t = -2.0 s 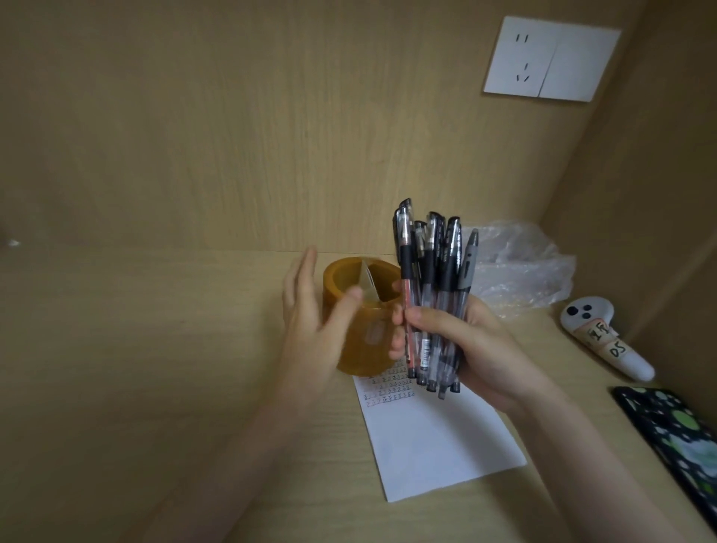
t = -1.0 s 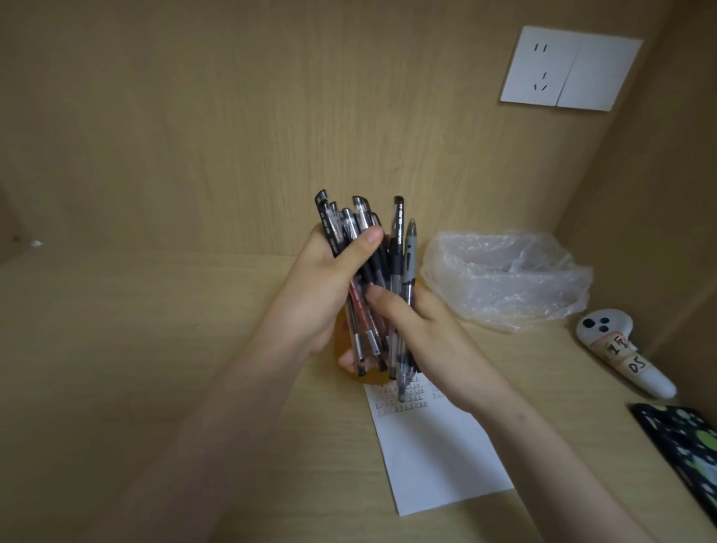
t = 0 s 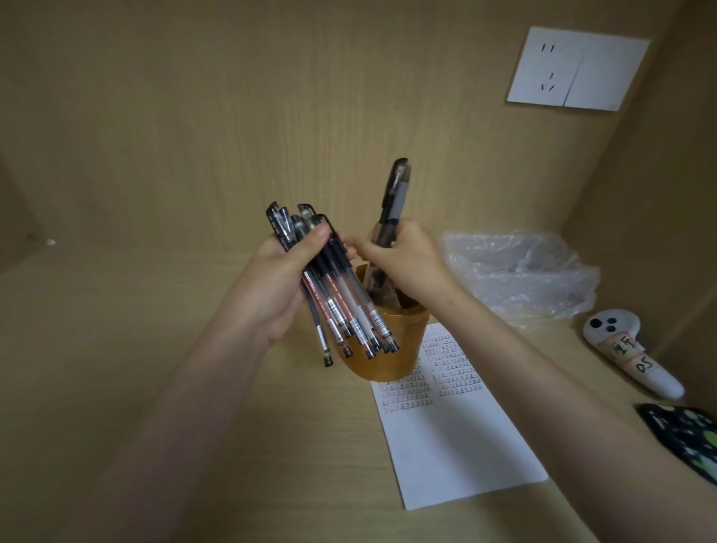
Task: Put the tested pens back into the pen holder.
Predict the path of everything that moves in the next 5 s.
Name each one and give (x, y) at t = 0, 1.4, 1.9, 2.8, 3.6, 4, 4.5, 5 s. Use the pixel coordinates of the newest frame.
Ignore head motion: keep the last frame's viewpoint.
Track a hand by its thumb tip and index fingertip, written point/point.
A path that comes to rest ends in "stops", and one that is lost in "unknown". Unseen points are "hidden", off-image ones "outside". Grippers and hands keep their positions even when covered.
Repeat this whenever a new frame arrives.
bunch of black-capped pens: (330, 286) (338, 298) (355, 293) (334, 298) (340, 296) (335, 299) (347, 293) (341, 292)
grey and black pen pair: (387, 230) (385, 270) stops
pair of black gel pens: hidden hidden (376, 291) (393, 234) (381, 275) (362, 264) stops
pair of red-ink pens: hidden hidden hidden hidden hidden (359, 306) (378, 297) (388, 281)
left hand: (329, 226)/(340, 230) (340, 246)/(347, 245) (355, 237)/(358, 243) (338, 244)/(346, 244) (345, 247)/(351, 246) (343, 248)/(352, 244) (352, 237)/(366, 240) (356, 234)/(375, 238)
right hand: (349, 240)/(363, 258) (372, 265)/(386, 220) (347, 284)/(359, 258) (386, 222)/(390, 217) (375, 250)/(377, 230) (370, 210)/(363, 212) (346, 284)/(356, 249) (363, 265)/(364, 254)

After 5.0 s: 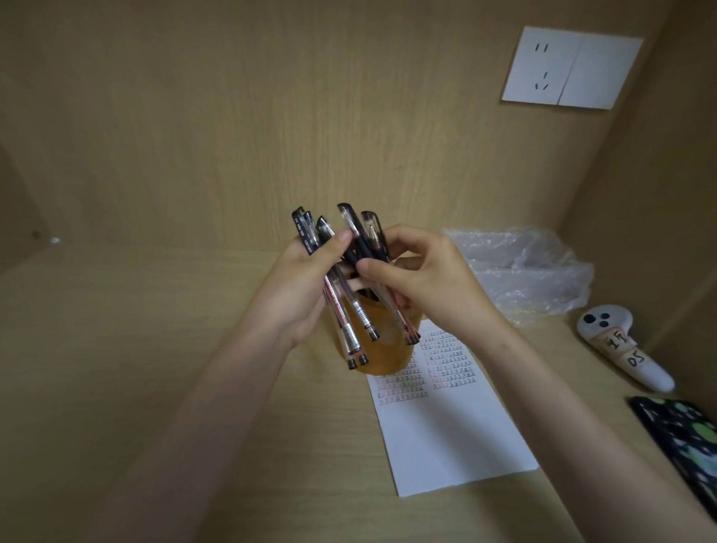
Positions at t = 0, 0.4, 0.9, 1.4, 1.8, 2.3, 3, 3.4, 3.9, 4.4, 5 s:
bunch of black-capped pens: (336, 286) (351, 280) (336, 276) (345, 275) (341, 278) (341, 289) (394, 206) (381, 216) (367, 251) (370, 272) (370, 272)
pair of red-ink pens: (382, 275) (444, 220) (421, 254) (416, 259) (412, 265) (404, 275) stops
red-ink pen with black cap: hidden hidden hidden (325, 281) (328, 286) (325, 291) (290, 280) (305, 284) (320, 284) stops
left hand: (351, 230)/(369, 233) (357, 224)/(363, 220) (336, 225)/(346, 217) (344, 224)/(358, 215) (350, 216)/(372, 212) (353, 217)/(369, 218) (302, 214)/(319, 213) (325, 230)/(338, 212) (351, 235)/(352, 199) (347, 236)/(353, 208) (357, 236)/(358, 218)
right hand: (357, 260)/(358, 249) (440, 190)/(437, 194) (410, 243)/(425, 225) (353, 259)/(365, 264) (335, 276)/(353, 289) (332, 282)/(336, 299) (378, 207)/(381, 211) (362, 219)/(367, 223) (353, 259)/(365, 263) (356, 206)/(361, 228) (348, 185)/(371, 189)

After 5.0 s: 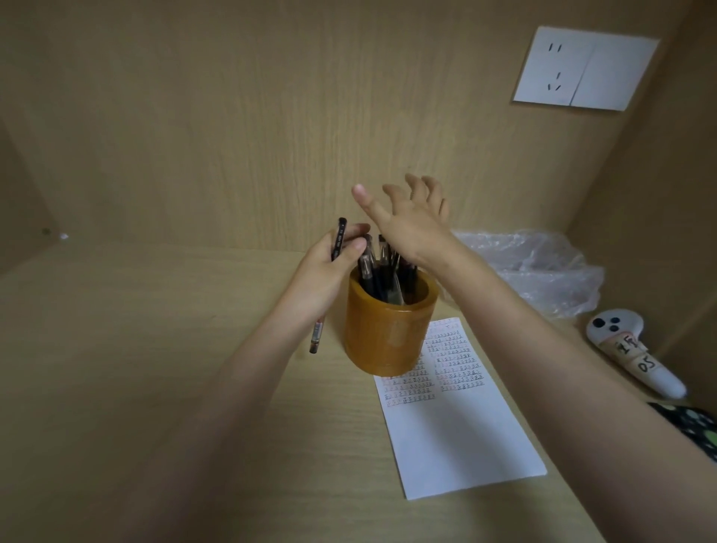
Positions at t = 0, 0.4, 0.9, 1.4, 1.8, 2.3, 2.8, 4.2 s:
orange pen holder: (390, 321) (390, 321) (393, 323) (391, 321) (391, 320) (390, 321) (390, 320) (398, 271)
bunch of black-capped pens: (379, 274) (379, 274) (379, 274) (379, 274) (379, 274) (379, 274) (379, 274) (392, 226)
pair of red-ink pens: (408, 280) (408, 280) (408, 280) (408, 280) (408, 280) (408, 280) (408, 280) (428, 225)
red-ink pen with black cap: (328, 286) (348, 271) (462, 232) (416, 273) (415, 264) (406, 268) (406, 268) (410, 224)
left hand: (367, 236)/(368, 218) (381, 213)/(383, 196) (415, 316)/(357, 233) (404, 342)/(367, 256) (401, 340)/(367, 260) (401, 345)/(364, 260) (402, 348)/(363, 264) (412, 417)/(409, 360)
right hand: (358, 186)/(381, 189) (346, 209)/(345, 210) (495, 171)/(499, 176) (412, 248)/(412, 228) (415, 222)/(413, 237) (404, 240)/(393, 225) (414, 258)/(414, 218) (391, 276)/(403, 237)

